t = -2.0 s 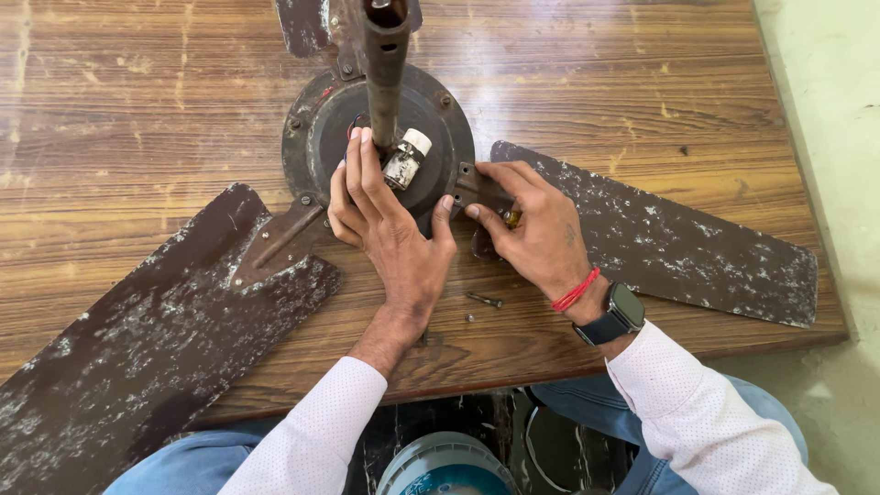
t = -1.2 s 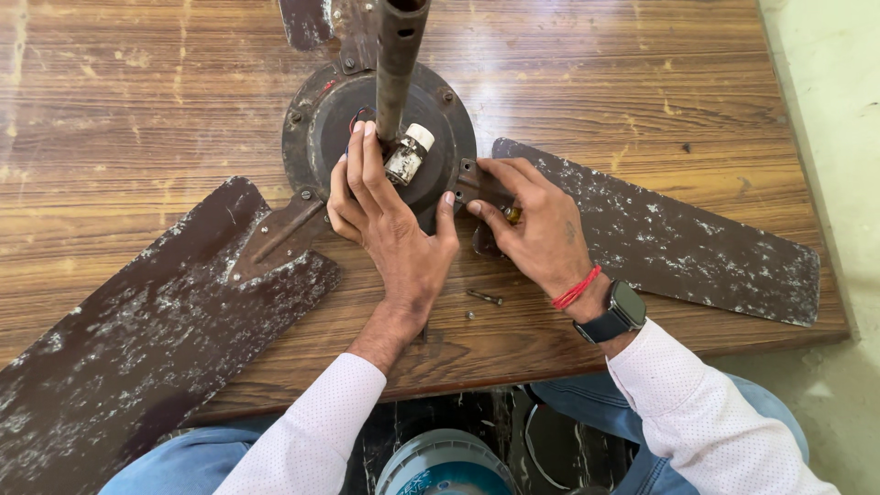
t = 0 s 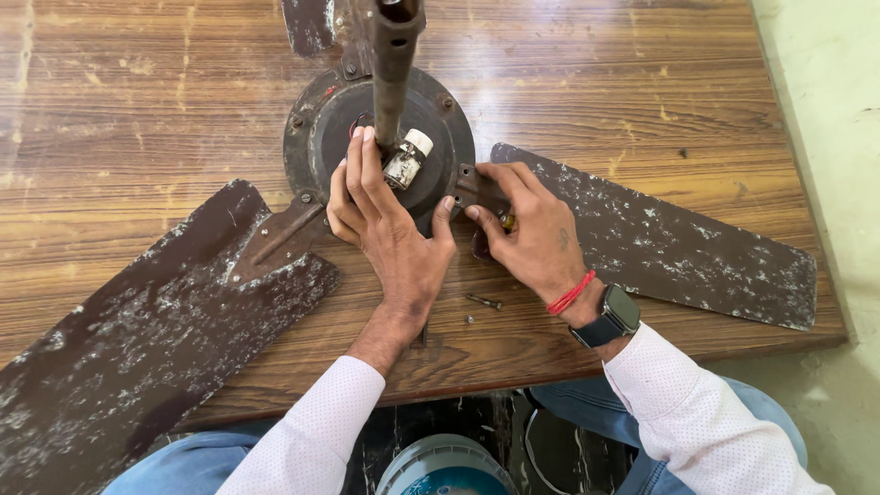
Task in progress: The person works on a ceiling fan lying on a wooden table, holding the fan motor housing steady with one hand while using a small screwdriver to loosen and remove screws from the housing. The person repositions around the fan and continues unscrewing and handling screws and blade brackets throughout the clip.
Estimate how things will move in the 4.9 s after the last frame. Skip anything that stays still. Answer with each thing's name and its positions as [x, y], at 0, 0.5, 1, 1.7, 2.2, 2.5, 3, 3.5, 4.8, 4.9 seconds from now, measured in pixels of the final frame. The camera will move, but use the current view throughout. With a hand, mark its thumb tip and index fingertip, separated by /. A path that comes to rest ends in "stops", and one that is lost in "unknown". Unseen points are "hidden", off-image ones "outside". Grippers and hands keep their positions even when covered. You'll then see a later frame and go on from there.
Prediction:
yellow screwdriver: [507, 220] [510, 221] [511, 221] [492, 296] [503, 287] [527, 211] [533, 190] [523, 204] stops
right hand: [468, 210]/[480, 168] [468, 210]/[478, 166] [468, 212]/[478, 166] [477, 341]/[467, 320] [473, 321]/[467, 312] [477, 216]/[474, 203] [500, 173]/[489, 164] [474, 204]/[482, 165] stops

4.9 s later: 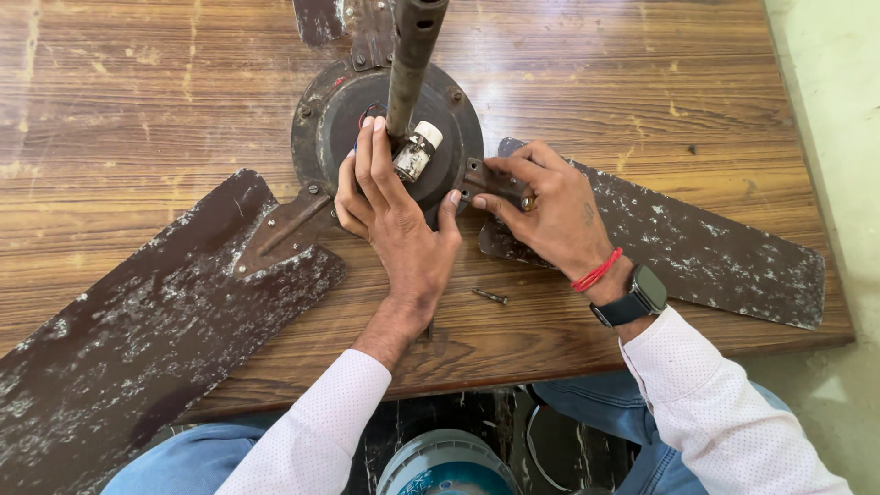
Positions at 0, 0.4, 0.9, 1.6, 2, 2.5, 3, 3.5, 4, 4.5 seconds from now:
right hand: [476, 204]/[488, 162] [473, 211]/[487, 163] [472, 209]/[487, 161] [472, 208]/[488, 161] [473, 208]/[489, 162] [499, 173]/[492, 153] [481, 196]/[490, 161] stops

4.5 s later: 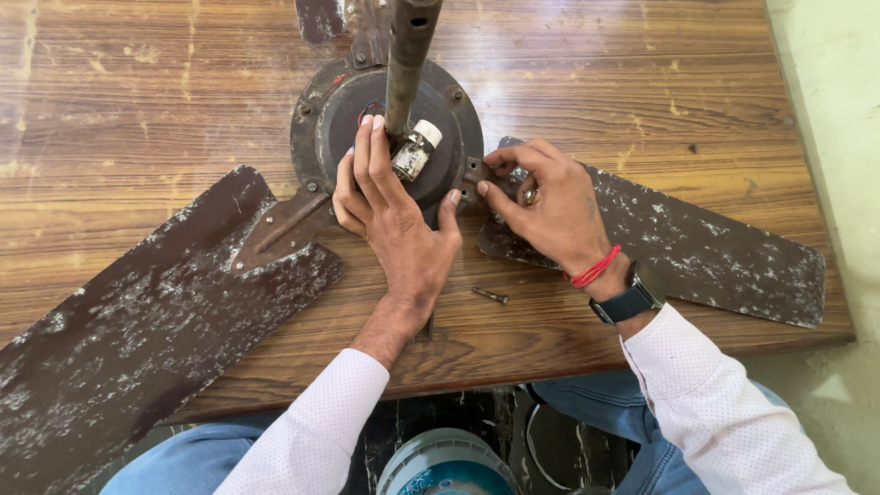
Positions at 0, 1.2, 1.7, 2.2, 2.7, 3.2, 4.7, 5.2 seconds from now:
right hand: [481, 188]/[488, 162] [482, 186]/[488, 161] [477, 191]/[488, 159] [471, 208]/[493, 164] stops

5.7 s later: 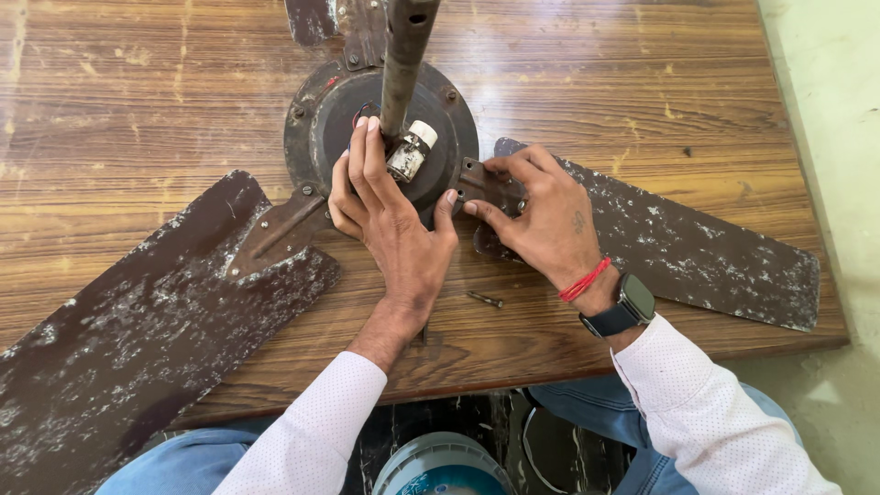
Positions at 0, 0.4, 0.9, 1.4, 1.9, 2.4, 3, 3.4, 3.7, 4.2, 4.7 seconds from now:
yellow screwdriver: [521, 206] [522, 205] [522, 205] [521, 205] [523, 205] [521, 206] [533, 196] [528, 188] [524, 187] [521, 187] [518, 191]
right hand: [468, 210]/[489, 168] [469, 209]/[489, 166] [468, 210]/[488, 168] [469, 209]/[489, 167] [469, 211]/[489, 168] [471, 209]/[488, 167] [495, 173]/[490, 154] [485, 168]/[486, 153] [481, 169]/[480, 154] [478, 170]/[477, 155] [480, 168]/[472, 152]

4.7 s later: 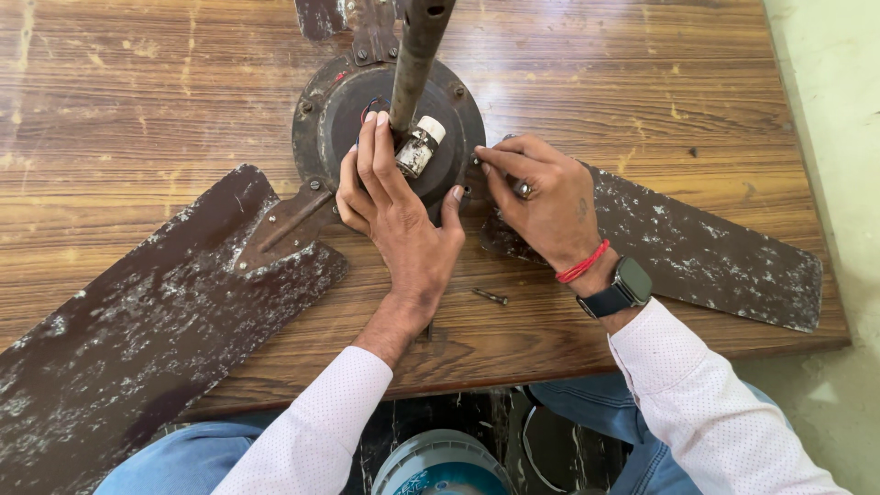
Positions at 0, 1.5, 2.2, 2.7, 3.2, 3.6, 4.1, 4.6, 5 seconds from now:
yellow screwdriver: [524, 188] [525, 188] [524, 188] [527, 186] [587, 160] [564, 138] [541, 126] [513, 141] [514, 140]
right hand: [486, 165]/[478, 149] [483, 166]/[482, 154] [479, 169]/[481, 155] [477, 169]/[489, 153] [588, 146]/[571, 86] [576, 111]/[578, 85] [542, 127]/[578, 70] [516, 145]/[544, 113] [515, 145]/[542, 113]

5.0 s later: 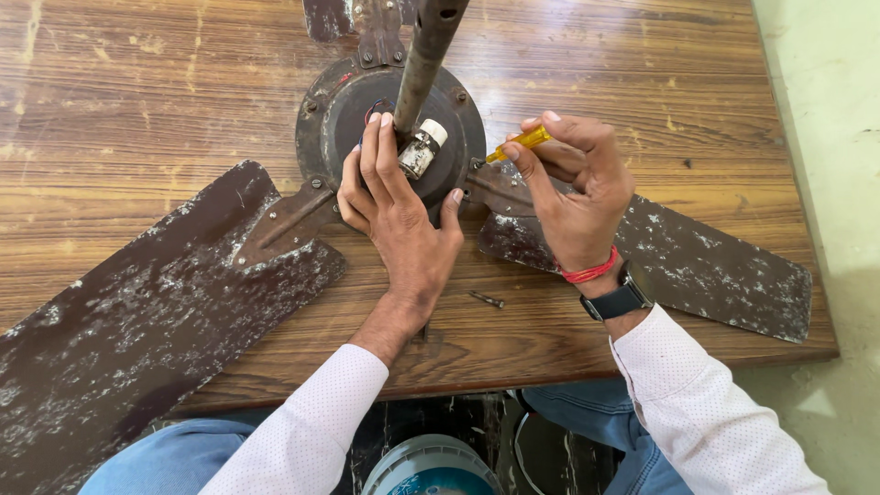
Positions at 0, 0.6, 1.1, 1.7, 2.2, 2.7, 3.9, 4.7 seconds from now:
right hand: [516, 150]/[545, 119] [509, 157]/[531, 127] [509, 160]/[527, 148] [512, 159]/[526, 152] stops

